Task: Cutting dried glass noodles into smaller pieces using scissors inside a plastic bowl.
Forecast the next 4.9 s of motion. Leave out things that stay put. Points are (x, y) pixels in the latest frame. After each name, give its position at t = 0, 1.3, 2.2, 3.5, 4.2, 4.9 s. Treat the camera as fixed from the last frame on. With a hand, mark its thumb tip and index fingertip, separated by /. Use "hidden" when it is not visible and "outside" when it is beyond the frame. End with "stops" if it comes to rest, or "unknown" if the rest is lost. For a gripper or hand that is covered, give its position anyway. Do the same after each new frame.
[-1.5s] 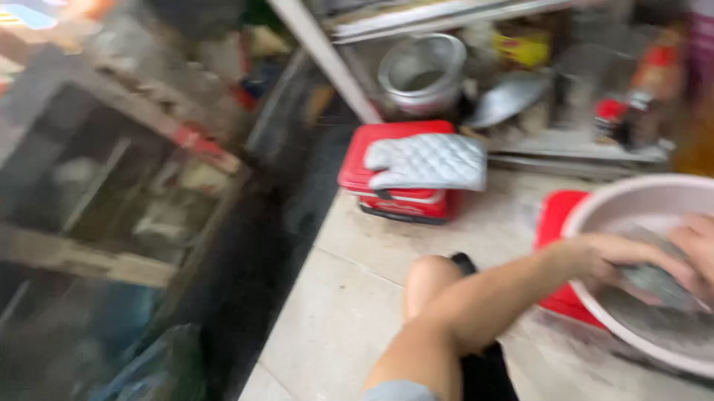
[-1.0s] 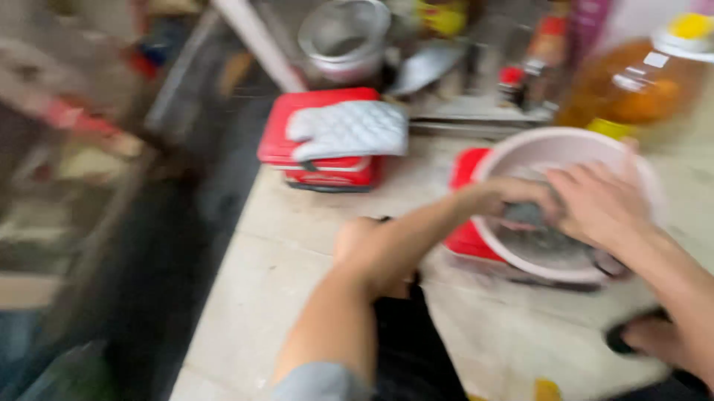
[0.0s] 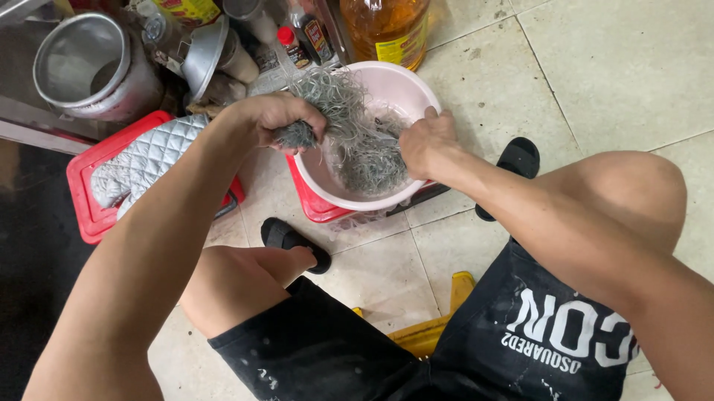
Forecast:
bunch of dried glass noodles: (318, 109) (335, 108) (339, 122) (342, 90) (345, 91) (339, 102)
black-handled scissors: hidden (398, 173) (416, 169) (401, 168) (397, 166) (392, 171)
pink plastic bowl: (366, 136) (391, 122) stops
left hand: (324, 134)/(317, 139) (323, 133)/(328, 132) (328, 146)/(323, 103) (331, 118)/(340, 109) (340, 123)/(346, 112) (330, 133)/(331, 131)
right hand: (420, 167)/(418, 151) (411, 156)/(376, 177) (422, 151)/(393, 181) (417, 160)/(372, 185) (415, 162)/(360, 179) (407, 166)/(361, 186)

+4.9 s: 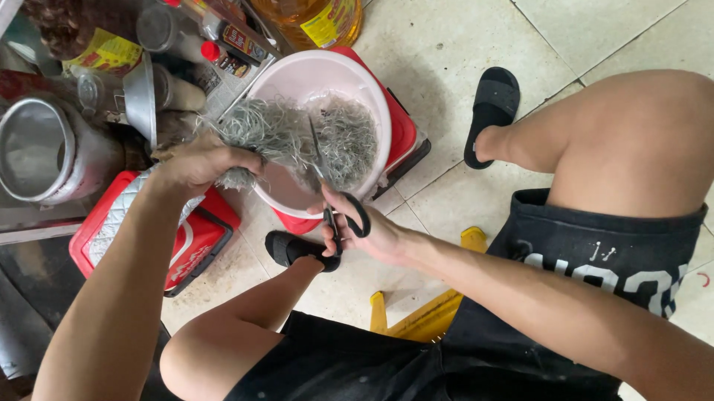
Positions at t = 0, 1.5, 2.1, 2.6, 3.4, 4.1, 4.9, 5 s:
bunch of dried glass noodles: (254, 134) (252, 138) (248, 133) (243, 149) (261, 157) (273, 157) (267, 149) (266, 146)
black-handled scissors: (328, 189) (327, 217) (331, 221) (328, 183) (347, 182) (348, 184) (343, 179) (344, 187)
left hand: (258, 169)/(261, 164) (259, 166)/(264, 158) (255, 159)/(260, 155) (234, 181)/(246, 175) (256, 190)/(251, 155) (234, 173)/(260, 136) (221, 145)/(239, 132) (226, 157)/(229, 139)
right hand: (335, 184)/(308, 212) (323, 215)/(315, 247) (338, 209)/(314, 248) (338, 171)/(320, 211) (348, 172)/(336, 217) (345, 179)/(340, 219) (342, 172)/(333, 215) (347, 175)/(332, 221)

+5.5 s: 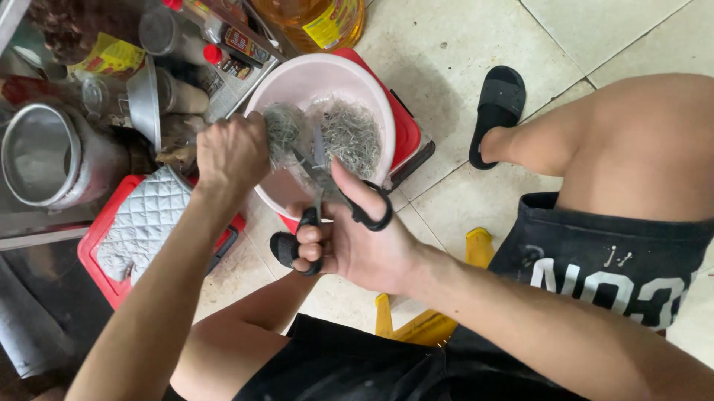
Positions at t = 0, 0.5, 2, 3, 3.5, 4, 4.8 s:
bunch of dried glass noodles: (279, 131) (288, 144) (275, 135) (276, 143) (264, 136) (264, 151) (270, 140)
black-handled scissors: (322, 187) (306, 191) (336, 224) (330, 186) (341, 211) (331, 202) (326, 201)
left hand: (246, 137)/(246, 137) (260, 158)/(253, 150) (241, 141)/(235, 132) (245, 159)/(238, 146) (250, 154)/(224, 145) (261, 173)/(253, 147) (279, 165)/(281, 163)
right hand: (337, 161)/(291, 219) (325, 169)/(274, 213) (339, 216)/(316, 255) (338, 175)/(308, 216) (340, 205)/(330, 240) (333, 182)/(312, 226) (333, 188)/(311, 229)

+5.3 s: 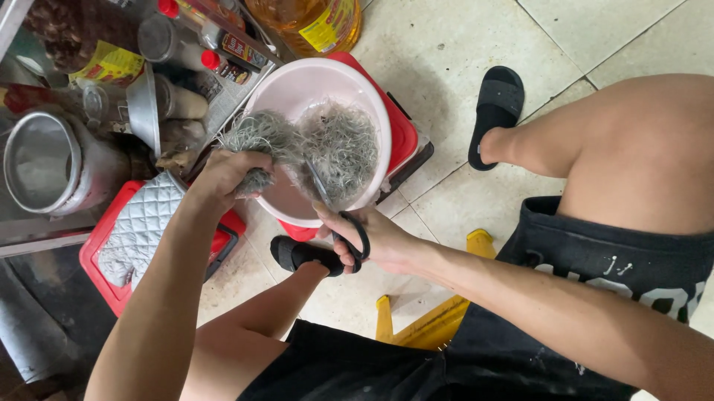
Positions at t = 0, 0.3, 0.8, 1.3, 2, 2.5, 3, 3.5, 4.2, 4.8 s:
bunch of dried glass noodles: (257, 143) (243, 142) (248, 148) (264, 147) (246, 147) (260, 155) (259, 163) (257, 162) (272, 168) (269, 180)
black-handled scissors: (329, 209) (331, 215) (335, 203) (330, 199) (341, 223) (334, 207) (335, 195) (343, 204) (338, 210) (340, 191)
left hand: (269, 164)/(269, 166) (256, 163)/(258, 166) (261, 174)/(264, 174) (270, 172)/(275, 169) (254, 171)/(257, 173) (264, 181)/(272, 180) (253, 191)/(266, 189) (256, 186)/(264, 184) (266, 196)/(274, 196) (253, 207)/(263, 207)
right hand: (324, 209)/(321, 240) (334, 208)/(324, 248) (326, 196)/(325, 233) (340, 180)/(309, 231) (347, 208)/(326, 250) (329, 196)/(322, 237) (341, 191)/(322, 232) (336, 200)/(332, 237) (332, 199)/(330, 236) (346, 183)/(329, 229)

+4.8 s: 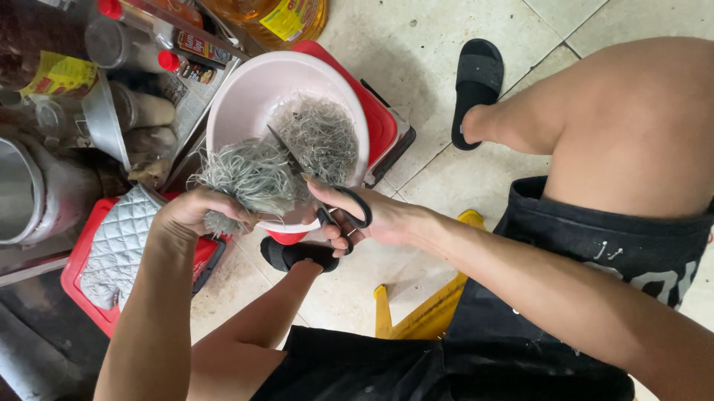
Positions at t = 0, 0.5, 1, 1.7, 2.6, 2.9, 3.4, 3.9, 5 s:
bunch of dried glass noodles: (243, 180) (232, 169) (245, 166) (261, 169) (257, 168) (271, 176) (261, 171) (271, 165) (268, 144)
black-handled scissors: (312, 186) (325, 190) (325, 196) (324, 195) (318, 194) (319, 192) (323, 193) (327, 182) (309, 176)
left hand: (230, 210)/(241, 208) (238, 200)/(247, 197) (241, 198)/(232, 162) (221, 166)/(229, 160) (220, 156)/(227, 147) (245, 154)/(244, 150) (225, 158)/(234, 145) (239, 151)/(243, 146) (248, 160)/(240, 146)
right hand: (316, 178)/(307, 227) (325, 183)/(319, 229) (319, 188)/(321, 229) (309, 195)/(325, 227) (322, 190)/(322, 234) (311, 181)/(319, 226) (318, 184)/(324, 229) (309, 178)/(329, 212) (292, 175)/(321, 206)

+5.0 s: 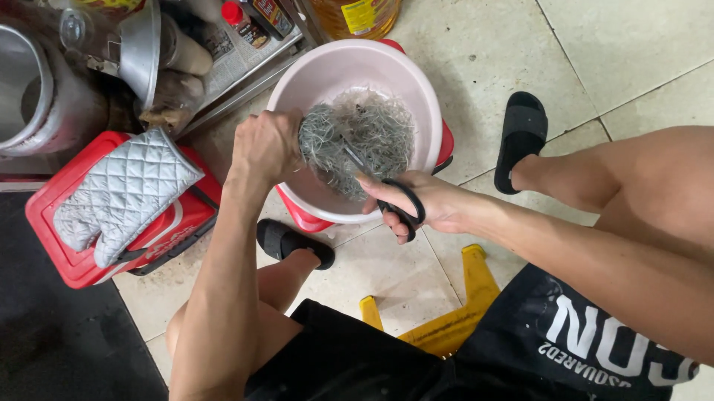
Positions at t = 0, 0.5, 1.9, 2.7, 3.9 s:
bunch of dried glass noodles: (318, 136) (309, 132) (306, 128) (312, 137) (300, 140)
left hand: (293, 145)/(289, 129) (288, 156)/(284, 119) (319, 152)/(313, 141) (330, 155)/(330, 149) (316, 161)/(317, 162)
right hand: (365, 176)/(370, 213) (381, 172)/(374, 222) (374, 189)/(372, 230) (370, 187)/(371, 225) (381, 187)/(375, 230)

